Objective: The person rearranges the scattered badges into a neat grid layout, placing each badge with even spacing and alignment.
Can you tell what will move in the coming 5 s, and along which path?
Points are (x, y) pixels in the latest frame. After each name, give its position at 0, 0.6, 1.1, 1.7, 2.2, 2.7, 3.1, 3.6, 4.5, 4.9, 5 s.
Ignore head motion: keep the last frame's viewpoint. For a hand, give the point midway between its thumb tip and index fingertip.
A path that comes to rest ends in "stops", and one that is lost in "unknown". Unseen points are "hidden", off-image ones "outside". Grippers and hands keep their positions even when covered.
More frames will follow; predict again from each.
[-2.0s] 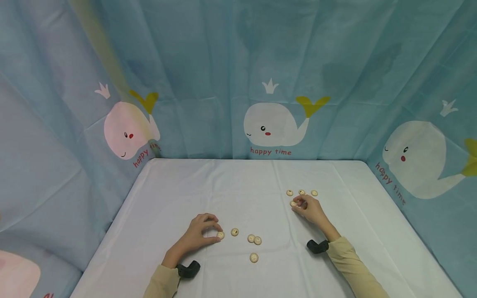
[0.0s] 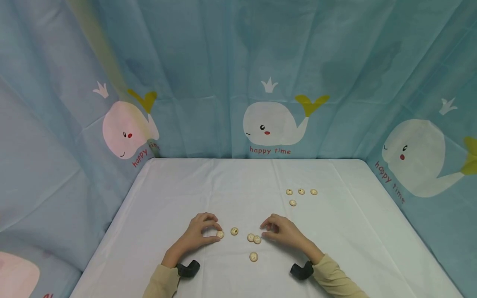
round cream badge: (257, 239) (257, 239) (257, 238) (263, 236) (272, 231) (276, 227) (283, 224) (290, 218) (302, 206) (306, 203) (306, 203)
right hand: (258, 234) (252, 243) (252, 243) (258, 240) (267, 235) (272, 231) (278, 228) (286, 221) (299, 209) (302, 206) (302, 206)

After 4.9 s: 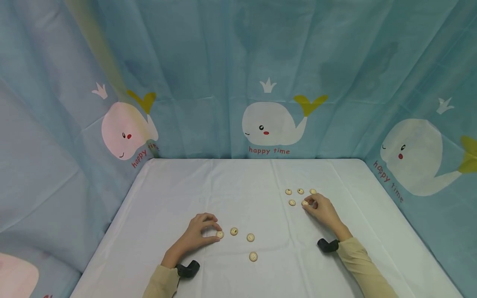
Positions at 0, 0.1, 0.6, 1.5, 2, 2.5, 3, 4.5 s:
right hand: (301, 206) (301, 205) (302, 204) (298, 206) (287, 213) (273, 222) (263, 234) (248, 262)

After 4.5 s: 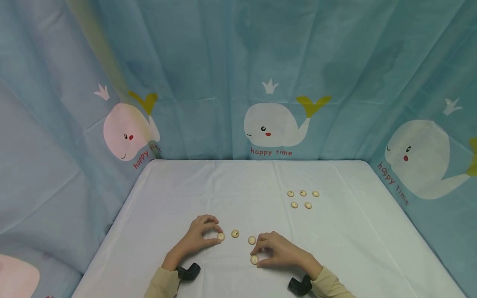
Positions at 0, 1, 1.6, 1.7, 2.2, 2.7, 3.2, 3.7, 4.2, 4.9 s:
round cream badge: (255, 260) (262, 251) (270, 243) (272, 242) (279, 236) (290, 225) (300, 219) (313, 213) (321, 208) (322, 206)
right hand: (249, 265) (257, 257) (266, 248) (268, 246) (276, 240) (286, 229) (297, 222) (310, 216) (318, 211) (319, 208)

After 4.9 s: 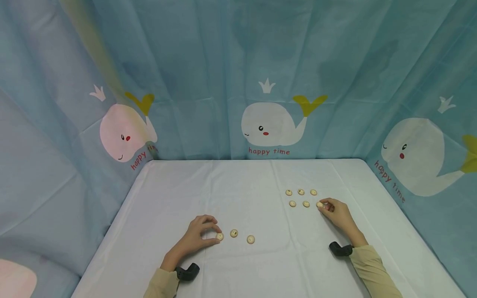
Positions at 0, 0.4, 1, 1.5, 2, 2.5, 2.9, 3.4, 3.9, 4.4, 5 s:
right hand: (317, 207) (317, 207) (317, 206) (317, 207) (310, 210) (300, 214) (291, 217) (280, 220) (270, 225) (260, 232) (249, 241)

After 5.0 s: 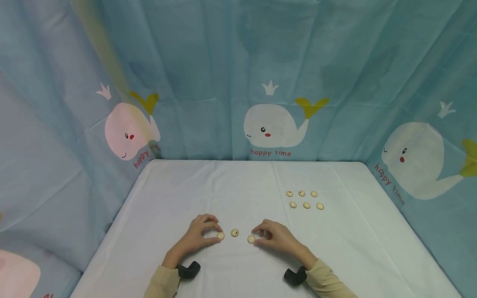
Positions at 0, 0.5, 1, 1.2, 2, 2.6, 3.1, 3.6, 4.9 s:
round cream badge: (251, 239) (251, 239) (251, 239) (252, 239) (268, 231) (284, 226) (293, 222) (297, 220) (298, 219)
right hand: (249, 240) (246, 243) (246, 242) (247, 242) (264, 235) (281, 229) (290, 225) (294, 223) (294, 221)

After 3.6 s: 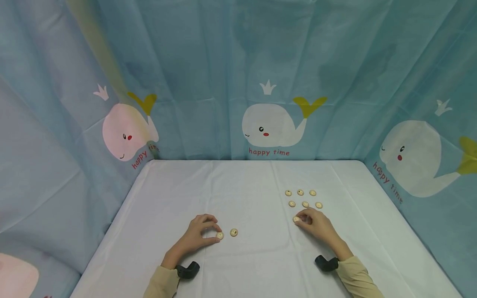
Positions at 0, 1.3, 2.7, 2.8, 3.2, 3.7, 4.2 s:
right hand: (293, 222) (292, 220) (254, 232) (253, 232) (243, 235) (232, 236) (228, 238)

